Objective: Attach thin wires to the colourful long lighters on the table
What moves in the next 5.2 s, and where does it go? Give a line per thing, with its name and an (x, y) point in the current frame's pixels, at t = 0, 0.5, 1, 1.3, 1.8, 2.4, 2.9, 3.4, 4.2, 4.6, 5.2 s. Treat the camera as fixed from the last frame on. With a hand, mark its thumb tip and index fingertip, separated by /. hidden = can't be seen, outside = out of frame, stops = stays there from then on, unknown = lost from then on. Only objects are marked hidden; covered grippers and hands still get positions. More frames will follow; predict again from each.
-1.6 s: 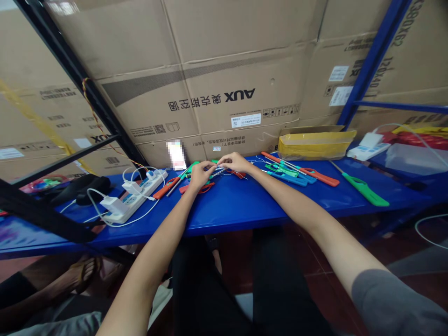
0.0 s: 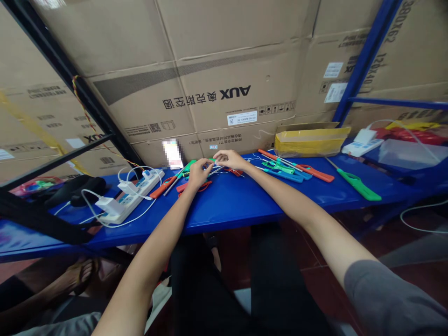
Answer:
left hand: (213, 165)/(214, 165) (213, 165)/(213, 165) (212, 164)/(214, 167) (212, 165)/(214, 168) (211, 166)/(213, 167) (206, 161)/(210, 166) (205, 158)/(209, 165) (210, 163)/(213, 167) stops

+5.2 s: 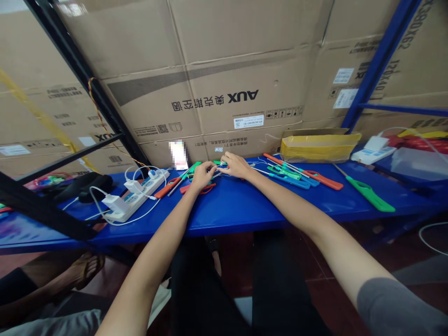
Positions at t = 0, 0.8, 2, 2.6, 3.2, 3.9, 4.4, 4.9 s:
left hand: (216, 167)/(217, 169) (217, 167)/(218, 169) (216, 167)/(218, 169) (209, 161)/(213, 166) (204, 173)/(208, 174) (209, 174)/(210, 174) stops
right hand: (219, 168)/(222, 164) (220, 167)/(224, 165) (222, 167)/(224, 164) (227, 162)/(230, 160) (233, 155)/(237, 157) (232, 154)/(236, 157) stops

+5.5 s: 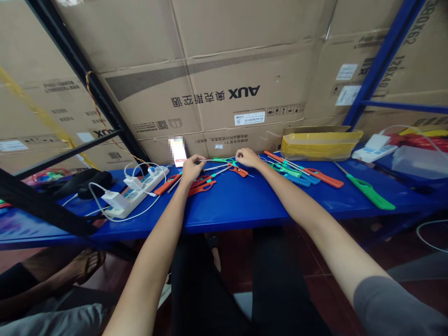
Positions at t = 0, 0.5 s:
right hand: (236, 159)/(235, 161) (219, 162)/(220, 162)

